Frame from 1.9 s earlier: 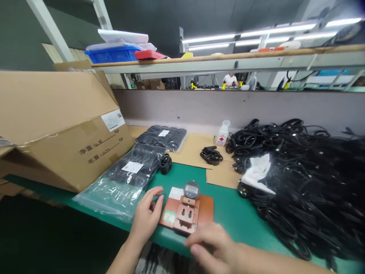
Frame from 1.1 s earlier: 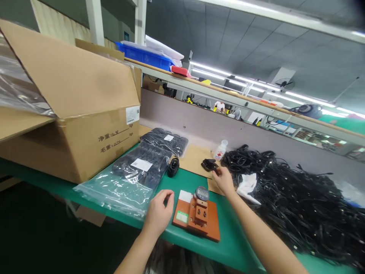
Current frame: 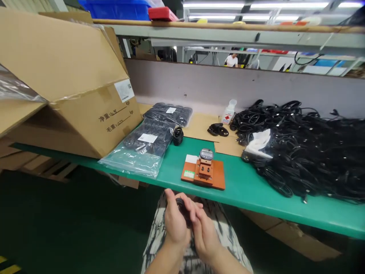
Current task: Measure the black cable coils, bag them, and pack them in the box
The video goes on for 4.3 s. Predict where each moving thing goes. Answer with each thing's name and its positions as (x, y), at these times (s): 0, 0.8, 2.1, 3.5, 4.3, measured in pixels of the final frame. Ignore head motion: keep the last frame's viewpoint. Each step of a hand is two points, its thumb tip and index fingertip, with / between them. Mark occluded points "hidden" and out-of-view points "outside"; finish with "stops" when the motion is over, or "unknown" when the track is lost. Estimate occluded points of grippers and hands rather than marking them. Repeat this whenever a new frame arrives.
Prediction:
black cable coil: (183, 210) (201, 203) (202, 197) (201, 205) (200, 204)
left hand: (167, 190)/(188, 209) (206, 215)/(198, 192) (197, 205)/(200, 212) (203, 220)/(199, 199) (205, 219)/(199, 201)
right hand: (193, 216)/(185, 207) (212, 220)/(201, 212) (206, 206)/(202, 197) (205, 205)/(200, 198) (202, 207)/(198, 207)

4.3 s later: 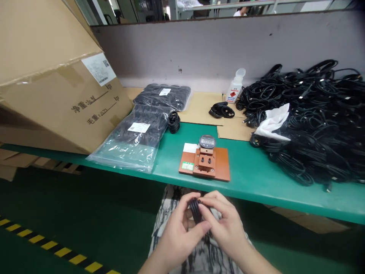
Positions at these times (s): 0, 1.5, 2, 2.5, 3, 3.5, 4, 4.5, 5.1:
black cable coil: (196, 211) (200, 202) (199, 186) (200, 183) (199, 178) (199, 178) (199, 178) (199, 178) (195, 189)
left hand: (205, 219)/(198, 196) (209, 203)/(208, 215) (208, 187)/(202, 198) (208, 184)/(203, 195) (206, 179)/(202, 192) (205, 178)/(202, 191) (205, 178)/(202, 190) (205, 177)/(202, 189) (203, 188)/(204, 195)
right hand: (201, 205)/(197, 205) (204, 187)/(207, 190) (210, 184)/(202, 175) (210, 182)/(203, 171) (210, 180)/(202, 170) (210, 178)/(202, 168) (209, 178)/(202, 168) (211, 178)/(202, 169) (211, 182)/(208, 178)

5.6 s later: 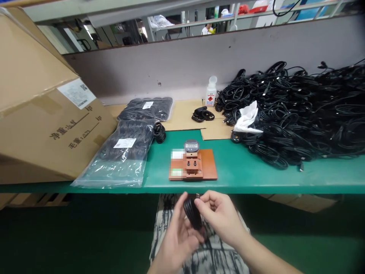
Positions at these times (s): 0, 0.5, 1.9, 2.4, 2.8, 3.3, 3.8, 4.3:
black cable coil: (192, 212) (186, 218) (193, 212) (196, 211) (195, 214) (192, 215) (194, 210) (195, 212)
left hand: (197, 229)/(187, 200) (201, 234)/(183, 197) (197, 223)/(192, 209) (194, 212)/(195, 207) (197, 213)/(198, 211) (194, 214)/(199, 209) (197, 221)/(203, 210) (197, 221)/(193, 198)
right hand: (193, 200)/(199, 210) (191, 214)/(186, 221) (200, 204)/(198, 197) (198, 205)/(197, 201) (197, 207)/(196, 204) (200, 204)/(200, 203) (199, 205)/(198, 208) (197, 201)/(201, 209)

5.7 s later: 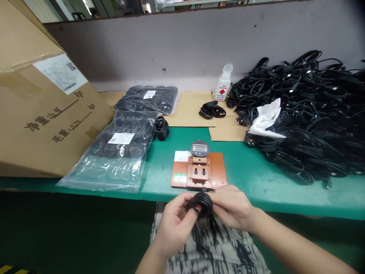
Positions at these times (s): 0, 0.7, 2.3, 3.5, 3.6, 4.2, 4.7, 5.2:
black cable coil: (200, 205) (197, 198) (197, 189) (196, 189) (196, 189) (197, 193) (196, 237) (203, 257)
left hand: (198, 203)/(202, 201) (194, 204)/(197, 198) (197, 189)/(194, 195) (198, 190)/(195, 194) (198, 190)/(196, 195) (197, 195)/(196, 194) (201, 241)/(198, 226) (207, 261)/(203, 235)
right hand: (211, 200)/(199, 197) (208, 194)/(198, 191) (206, 187)/(197, 187) (206, 185)/(198, 186) (206, 185)/(198, 186) (208, 191)/(198, 191) (204, 246)/(203, 214) (207, 255)/(201, 241)

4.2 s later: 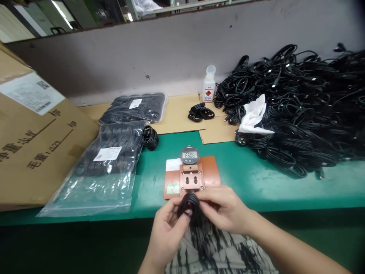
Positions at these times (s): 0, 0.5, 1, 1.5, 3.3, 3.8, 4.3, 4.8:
black cable coil: (189, 208) (190, 243) (199, 254) (197, 268) (161, 152) (160, 141) (160, 142) (163, 141)
left hand: (190, 209)/(191, 207) (198, 265)/(194, 245) outside/(200, 255) outside/(192, 248) (164, 157)/(164, 154) (164, 145)/(165, 149) stops
right hand: (201, 204)/(191, 205) (201, 269)/(198, 230) outside/(198, 263) outside (241, 186)/(234, 187) unknown

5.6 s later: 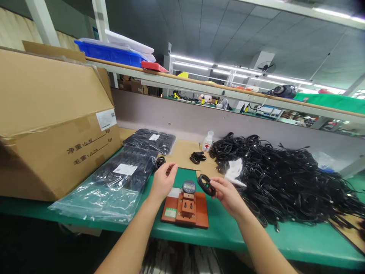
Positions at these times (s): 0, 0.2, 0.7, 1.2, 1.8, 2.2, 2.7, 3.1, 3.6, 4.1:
black cable coil: (206, 185) (200, 227) (182, 257) (183, 262) outside outside (181, 273) (184, 268) (183, 273) (185, 256)
left hand: (176, 167)/(178, 168) (193, 216)/(196, 208) (179, 252)/(179, 252) (183, 265)/(181, 257) outside/(184, 246) outside/(185, 250) outside/(188, 248) outside/(180, 237) (188, 264)/(190, 268) (191, 246)/(195, 255)
right hand: (209, 181)/(207, 182) (201, 219)/(196, 219) (192, 248)/(192, 237) (196, 248)/(193, 247) (191, 273)/(192, 273) (189, 270)/(189, 271) (186, 252)/(184, 256) (194, 259)/(187, 251) (194, 257)/(185, 255) (196, 238)/(196, 242)

